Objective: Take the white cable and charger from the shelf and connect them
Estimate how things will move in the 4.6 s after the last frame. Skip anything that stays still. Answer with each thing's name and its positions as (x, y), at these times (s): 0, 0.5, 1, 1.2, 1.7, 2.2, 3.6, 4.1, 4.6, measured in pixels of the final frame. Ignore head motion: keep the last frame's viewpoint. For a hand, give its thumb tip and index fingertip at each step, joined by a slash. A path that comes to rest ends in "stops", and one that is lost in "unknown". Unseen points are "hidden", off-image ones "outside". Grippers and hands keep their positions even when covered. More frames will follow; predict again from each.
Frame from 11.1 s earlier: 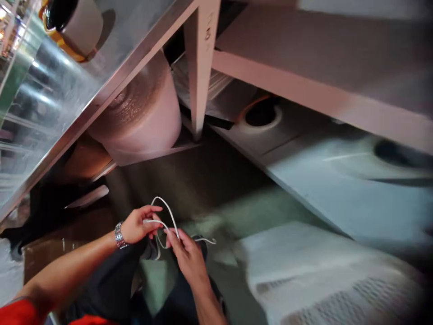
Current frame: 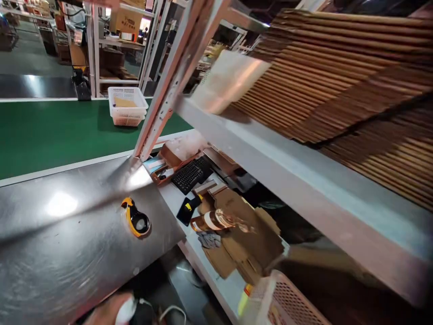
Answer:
white charging cable: hidden hidden outside (189, 324) outside outside outside outside outside

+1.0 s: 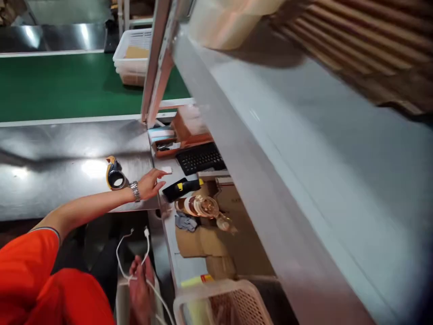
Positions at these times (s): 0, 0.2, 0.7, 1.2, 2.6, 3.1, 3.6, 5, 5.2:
white charging cable: (139, 271) (116, 254) (30, 243) (21, 243) outside (19, 265) outside outside outside
left hand: (160, 187)/(162, 179) (97, 218)/(105, 214) (0, 264)/(7, 250) outside outside outside outside unknown
right hand: (142, 265)/(138, 251) (114, 248)/(115, 237) (3, 254)/(21, 251) outside/(22, 254) outside outside/(27, 285) outside outside outside

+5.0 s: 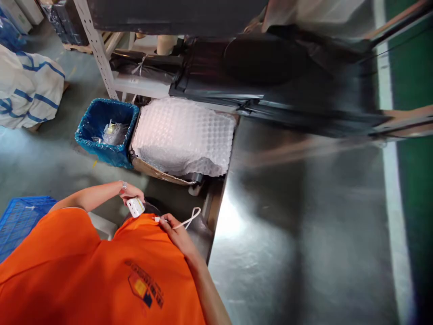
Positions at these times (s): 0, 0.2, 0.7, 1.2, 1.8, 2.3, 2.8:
white charging cable: (181, 225) (184, 222) (191, 221) (184, 202) (181, 194) (189, 208) (191, 209)
white portable charger with dark panel: hidden (134, 207) (139, 206) (150, 206) (150, 207) (151, 207) (154, 205)
right hand: (160, 218)/(161, 225) (161, 215)/(162, 222) (168, 208)/(166, 215) (162, 203)/(161, 209) (162, 203)/(163, 210) (166, 205)/(162, 200) (167, 206)/(163, 205)

